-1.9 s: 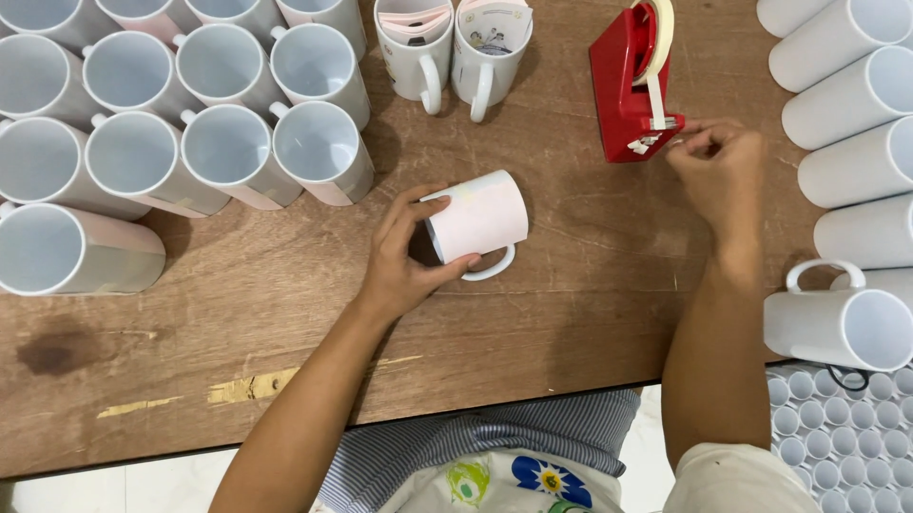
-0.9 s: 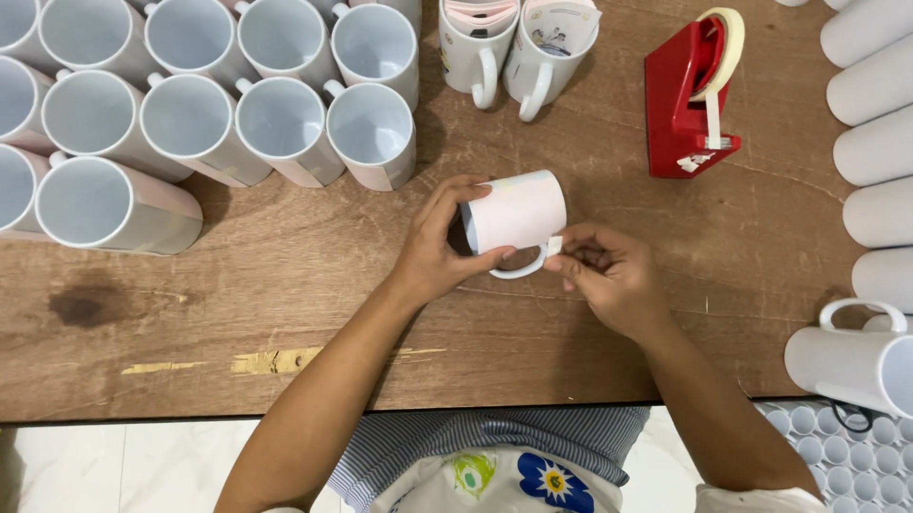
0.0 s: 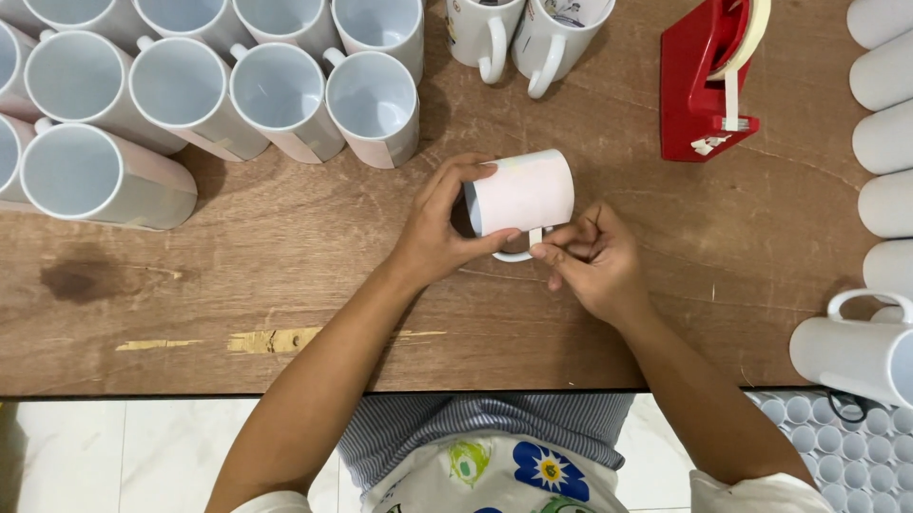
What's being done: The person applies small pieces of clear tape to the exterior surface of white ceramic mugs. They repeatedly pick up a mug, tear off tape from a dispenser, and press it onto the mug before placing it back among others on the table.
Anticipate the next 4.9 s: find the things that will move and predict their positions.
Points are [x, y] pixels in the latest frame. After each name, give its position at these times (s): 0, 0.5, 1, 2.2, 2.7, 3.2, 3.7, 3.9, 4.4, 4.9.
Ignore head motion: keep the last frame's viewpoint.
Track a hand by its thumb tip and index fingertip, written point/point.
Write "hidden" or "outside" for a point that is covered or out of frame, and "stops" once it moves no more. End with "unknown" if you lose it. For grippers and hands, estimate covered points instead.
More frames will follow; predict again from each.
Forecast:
left hand: [516, 232]/[492, 171] [517, 235]/[494, 174] [516, 237]/[492, 176] [518, 236]/[494, 175] [517, 235]/[493, 175] [519, 233]/[493, 173] [517, 236]/[491, 176] [517, 234]/[491, 176] [518, 236]/[492, 175] [519, 248]/[498, 188]
right hand: [537, 249]/[581, 243] [533, 233]/[580, 225] [534, 227]/[578, 222] [536, 235]/[572, 226] [530, 238]/[571, 224] [536, 235]/[570, 222] [529, 237]/[571, 220] [527, 240]/[569, 221] [526, 239]/[568, 220] [527, 251]/[569, 227]

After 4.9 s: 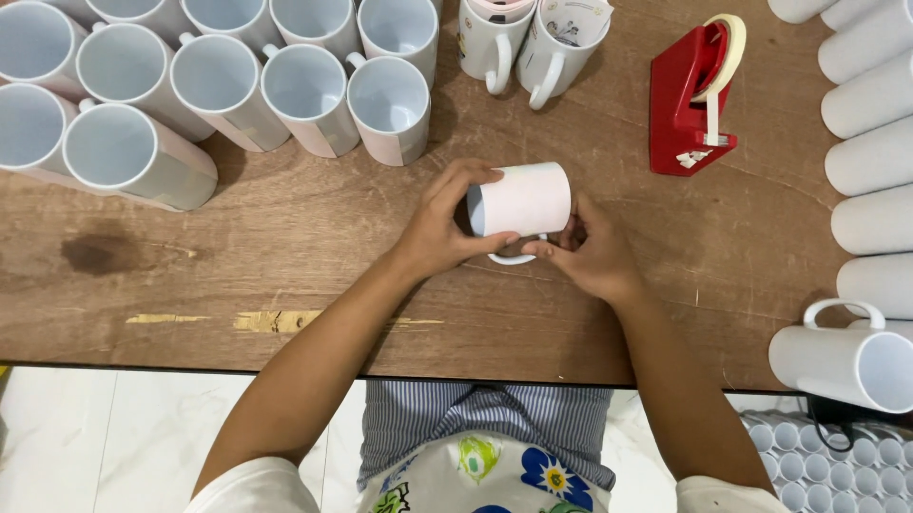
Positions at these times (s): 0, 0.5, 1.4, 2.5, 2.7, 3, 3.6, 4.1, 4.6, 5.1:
white mug wrapped in pale pink paper: [521, 201] [530, 236] [533, 247] [541, 241] stops
left hand: [515, 237]/[498, 181] [518, 276]/[519, 218] [513, 289]/[499, 182] [518, 298]/[514, 206] [519, 284]/[513, 208] [518, 281]/[514, 210] [518, 272]/[513, 211] [518, 275]/[508, 219] [517, 276]/[511, 217] [515, 275]/[514, 214]
right hand: [522, 243]/[562, 223] [553, 276]/[594, 186] [554, 289]/[566, 182] [550, 299]/[570, 173] [561, 283]/[564, 185] [569, 266]/[567, 204] [570, 255]/[563, 215] [569, 263]/[561, 223] [560, 275]/[556, 219] [548, 288]/[545, 200]

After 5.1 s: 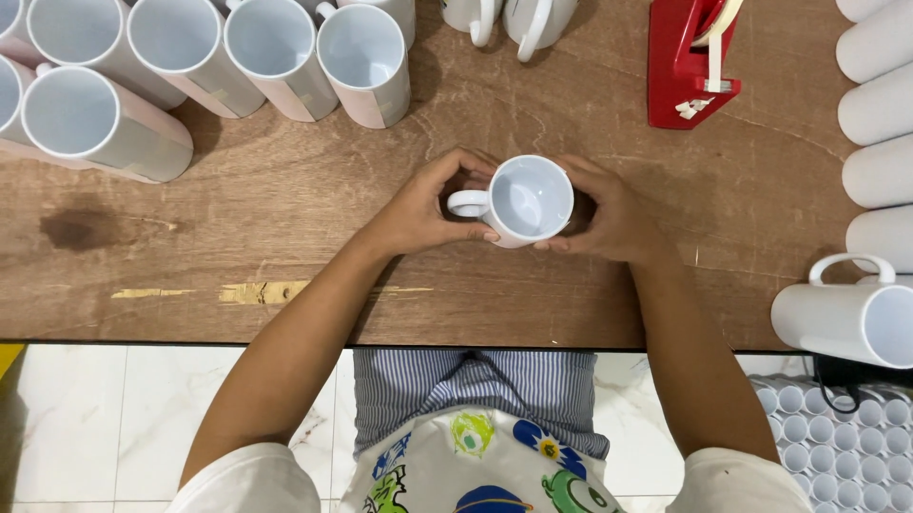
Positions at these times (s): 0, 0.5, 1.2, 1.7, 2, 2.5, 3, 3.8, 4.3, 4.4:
left hand: [499, 238]/[497, 174] [496, 242]/[494, 173] [488, 233]/[494, 169] [497, 246]/[495, 171] [494, 247]/[494, 169] [499, 249]/[495, 169] [491, 240]/[493, 167] [491, 241]/[493, 169] [490, 238]/[490, 156] [486, 237]/[488, 153]
right hand: [535, 251]/[530, 158] [503, 248]/[604, 126] [502, 245]/[596, 145] [499, 249]/[583, 139] [497, 250]/[582, 139] [497, 250]/[580, 136] [499, 249]/[576, 137] [499, 249]/[570, 138] [492, 244]/[573, 145] [504, 254]/[547, 147]

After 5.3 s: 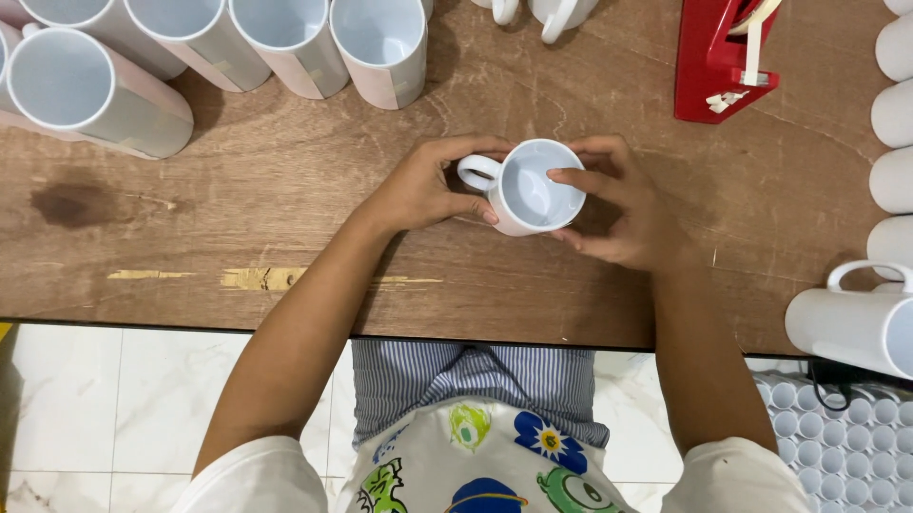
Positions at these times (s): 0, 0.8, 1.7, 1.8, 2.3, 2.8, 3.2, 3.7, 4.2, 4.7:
white mug wrapped in pale pink paper: [538, 188] [539, 189] [550, 168] [546, 170] [533, 168] [537, 163] stops
left hand: [504, 228]/[516, 145] [501, 228]/[514, 144] [501, 204]/[497, 154] [511, 216]/[499, 174] [527, 161]/[525, 166] [530, 183]/[524, 171] stops
right hand: [553, 230]/[552, 175] [539, 255]/[589, 109] [549, 211]/[623, 113] [548, 212]/[605, 115] [549, 201]/[546, 143] [545, 188]/[586, 100] [540, 195]/[567, 110] [546, 192]/[572, 108] [539, 201]/[584, 103] [539, 203]/[582, 105]

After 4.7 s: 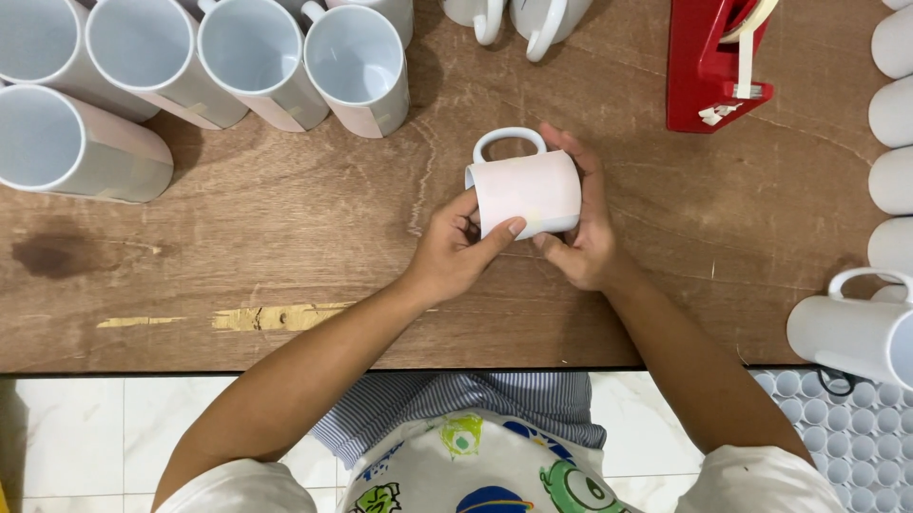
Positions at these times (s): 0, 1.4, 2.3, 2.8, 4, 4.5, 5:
left hand: [525, 220]/[515, 210] [527, 225]/[519, 219] [521, 230]/[512, 234] [521, 240]/[514, 239] [497, 215]/[487, 251] [513, 230]/[478, 267] [511, 228]/[478, 265]
right hand: [532, 233]/[570, 135] [534, 217]/[554, 141] [530, 215]/[593, 122] [553, 212]/[608, 116] [524, 229]/[559, 149] [526, 230]/[560, 164] [517, 238]/[557, 165]

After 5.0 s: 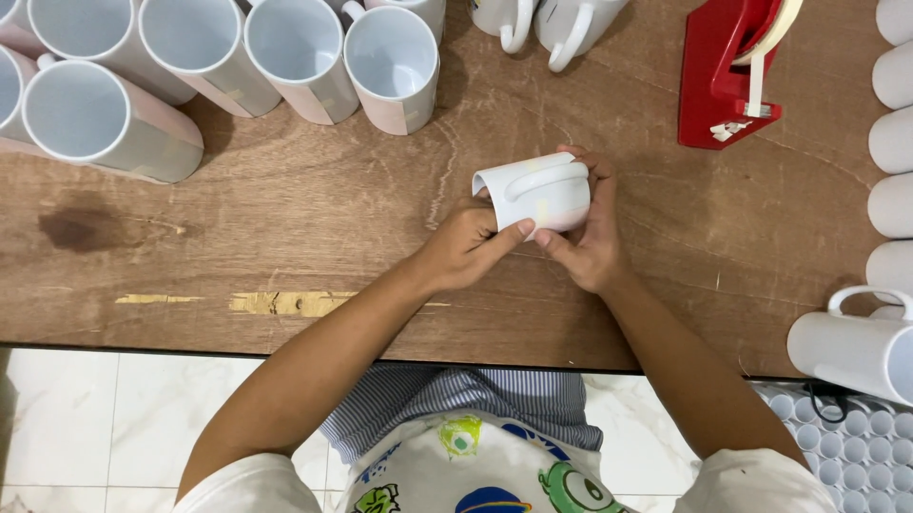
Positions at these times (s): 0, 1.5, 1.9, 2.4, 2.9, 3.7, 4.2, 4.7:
white mug wrapped in pale pink paper: [534, 197] [534, 199] [537, 202] [534, 201] [544, 212] [503, 225] [402, 214] [216, 163]
left hand: [532, 223]/[497, 258] [533, 226]/[497, 259] [538, 234]/[502, 269] [507, 191]/[498, 232] [535, 207]/[561, 217] [423, 319]/[417, 285] [324, 299]/[312, 272] [231, 259]/[171, 210]
right hand: [535, 234]/[577, 167] [553, 212]/[565, 162] [538, 223]/[566, 172] [514, 266]/[622, 141] [525, 219]/[563, 192] [489, 281]/[529, 204] [404, 266]/[428, 193] [228, 224]/[262, 146]

